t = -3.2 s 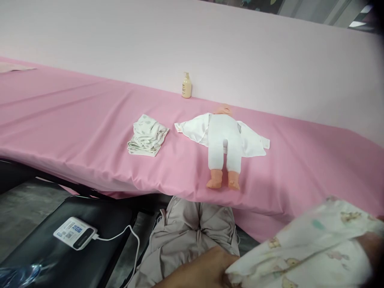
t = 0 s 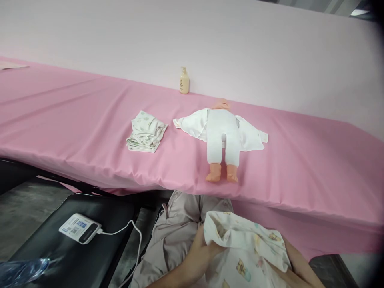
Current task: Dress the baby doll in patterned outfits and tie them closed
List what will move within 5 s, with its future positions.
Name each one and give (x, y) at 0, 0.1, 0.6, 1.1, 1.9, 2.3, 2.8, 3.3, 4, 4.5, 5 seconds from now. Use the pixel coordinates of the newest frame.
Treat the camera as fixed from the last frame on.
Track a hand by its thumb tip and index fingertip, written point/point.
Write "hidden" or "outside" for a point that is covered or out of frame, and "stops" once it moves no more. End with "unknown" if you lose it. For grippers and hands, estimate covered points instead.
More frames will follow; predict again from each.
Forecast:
white baby garment with bear print: (246, 252) (243, 249) (201, 117) (178, 68) (157, 107) stops
baby doll with white body: (223, 132) (223, 132) (223, 132) (223, 132) (223, 132) (223, 132) (220, 113) (220, 115) (221, 116) (218, 117) (222, 122)
white long-sleeved baby shirt: (247, 134) (247, 134) (247, 134) (247, 134) (247, 134) (247, 134) (247, 134) (197, 138) (198, 137) (199, 139) (244, 143)
left hand: (233, 243)/(228, 223) (230, 239)/(226, 222) (174, 138)/(171, 131) (172, 125)/(170, 124) (166, 120)/(163, 123) (167, 119)/(165, 114) (177, 115)/(175, 112) (204, 115)/(204, 111) (189, 117)/(192, 113) (214, 113)/(213, 103) (222, 114)/(205, 112)
right hand: (272, 259)/(271, 226) (272, 256)/(271, 225) (210, 79)/(203, 100) (168, 79)/(168, 74) (147, 116)/(144, 118) (179, 106)/(178, 106) (206, 107)/(206, 108) (206, 113)/(203, 113) (215, 111)/(212, 103) (215, 109)/(213, 102) (235, 116)/(232, 114)

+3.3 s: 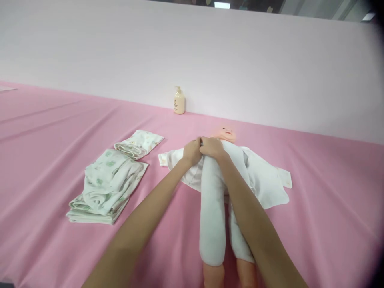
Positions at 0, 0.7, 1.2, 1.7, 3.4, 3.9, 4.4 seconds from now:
baby doll with white body: (223, 168) (225, 169) (218, 171) (225, 169) (153, 140) (148, 142) (150, 143)
white long-sleeved baby shirt: (193, 174) (195, 170) (197, 173) (256, 178) stops
left hand: (201, 147)/(202, 142) (181, 152)/(185, 144) (214, 153)/(213, 136) (226, 153)/(203, 144) (131, 113)/(120, 111) (139, 132)/(138, 131) (165, 135)/(159, 137)
right hand: (204, 147)/(200, 144) (216, 146)/(212, 134) (216, 143)/(213, 132) (244, 152)/(239, 147) (187, 126)/(182, 131) (183, 131)/(177, 136) (194, 140)/(194, 144)

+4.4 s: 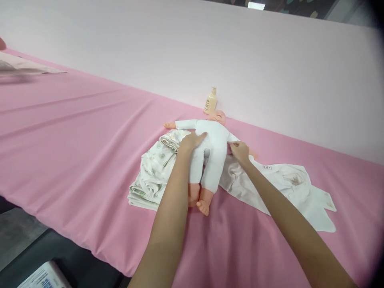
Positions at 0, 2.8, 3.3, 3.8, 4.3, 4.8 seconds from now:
baby doll with white body: (211, 141) (221, 156) stops
white long-sleeved baby shirt: (282, 188) outside outside outside outside outside

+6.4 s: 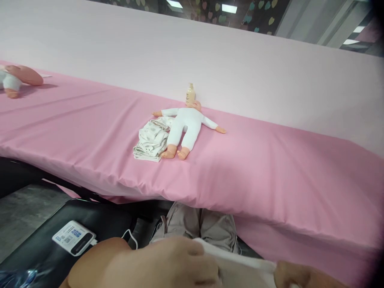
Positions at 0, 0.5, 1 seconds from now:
white long-sleeved baby shirt: hidden (236, 240) (235, 255)

